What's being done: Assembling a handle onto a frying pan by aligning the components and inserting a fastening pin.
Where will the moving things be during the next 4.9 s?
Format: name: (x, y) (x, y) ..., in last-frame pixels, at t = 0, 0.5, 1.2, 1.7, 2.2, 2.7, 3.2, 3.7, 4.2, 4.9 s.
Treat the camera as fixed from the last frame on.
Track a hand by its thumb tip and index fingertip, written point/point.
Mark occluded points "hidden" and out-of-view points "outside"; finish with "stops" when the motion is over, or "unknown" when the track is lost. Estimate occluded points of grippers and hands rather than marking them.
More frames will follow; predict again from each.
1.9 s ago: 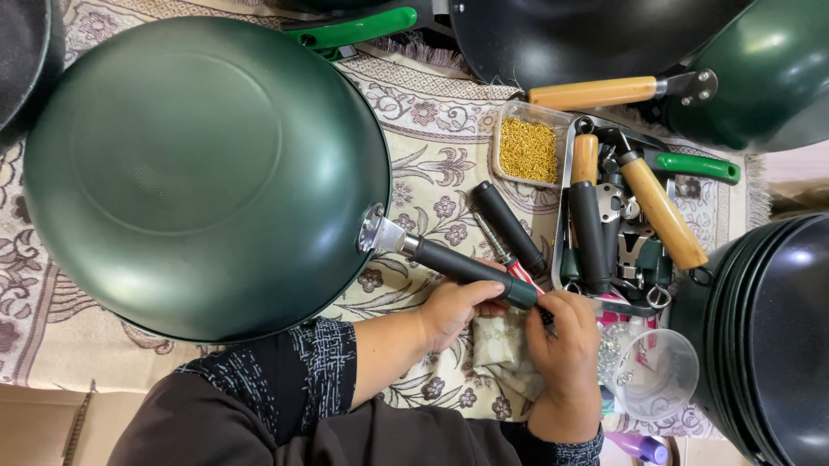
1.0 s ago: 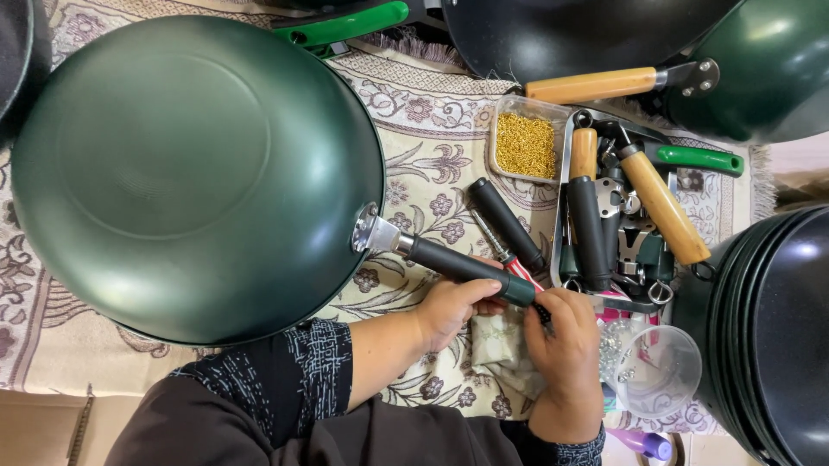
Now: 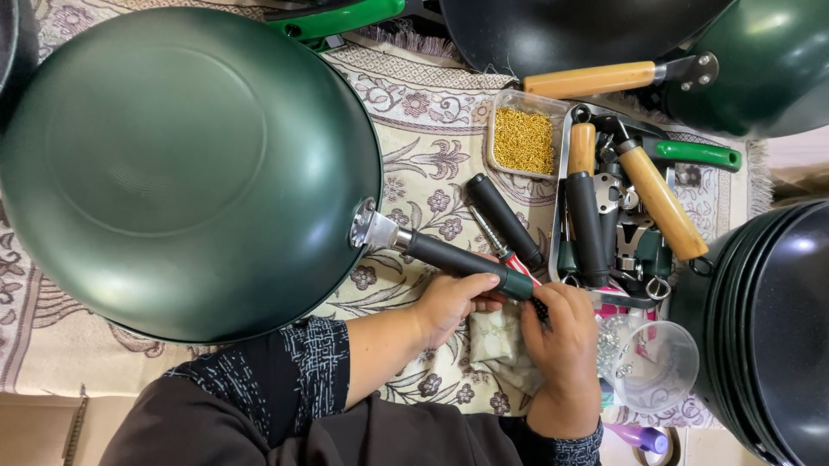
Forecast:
metal fastening pin with ring end: (539, 306) (538, 305) (537, 303) (538, 303) (538, 303) (540, 304) (541, 304) (542, 303) (543, 300) (568, 306)
right hand: (529, 300)/(537, 290) (527, 302)/(536, 291) (525, 304)/(537, 291) (524, 305)/(537, 291) (529, 304)/(537, 290) (531, 301)/(538, 292) (525, 300)/(539, 290) (539, 300)/(539, 291) (557, 299)/(550, 293) (586, 309)/(573, 305)

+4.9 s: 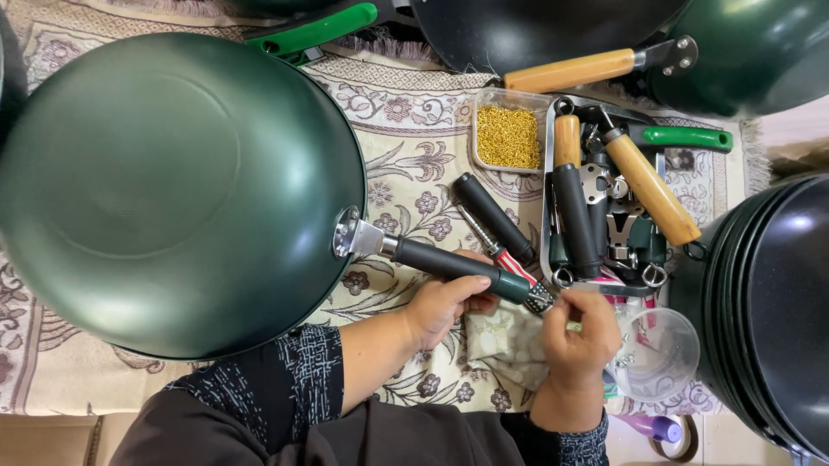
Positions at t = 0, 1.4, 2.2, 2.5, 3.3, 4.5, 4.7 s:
metal fastening pin with ring end: (556, 299) (540, 304) (543, 302) (542, 309) (545, 302) (541, 303) (535, 304)
green frying pan with black handle: (177, 197) (170, 200) (173, 198) (183, 198) (196, 202) stops
left hand: (485, 281)/(489, 268) (503, 303)/(497, 267) (500, 305)/(496, 270) (501, 304)/(496, 269) (497, 305)/(493, 277) (505, 310)/(499, 275) (499, 307)/(493, 273)
right hand: (574, 302)/(561, 298) (524, 301)/(530, 289) (529, 313)/(552, 294) (521, 317)/(538, 294) (538, 311)/(555, 295) (528, 302)/(537, 300) (525, 310)/(530, 301)

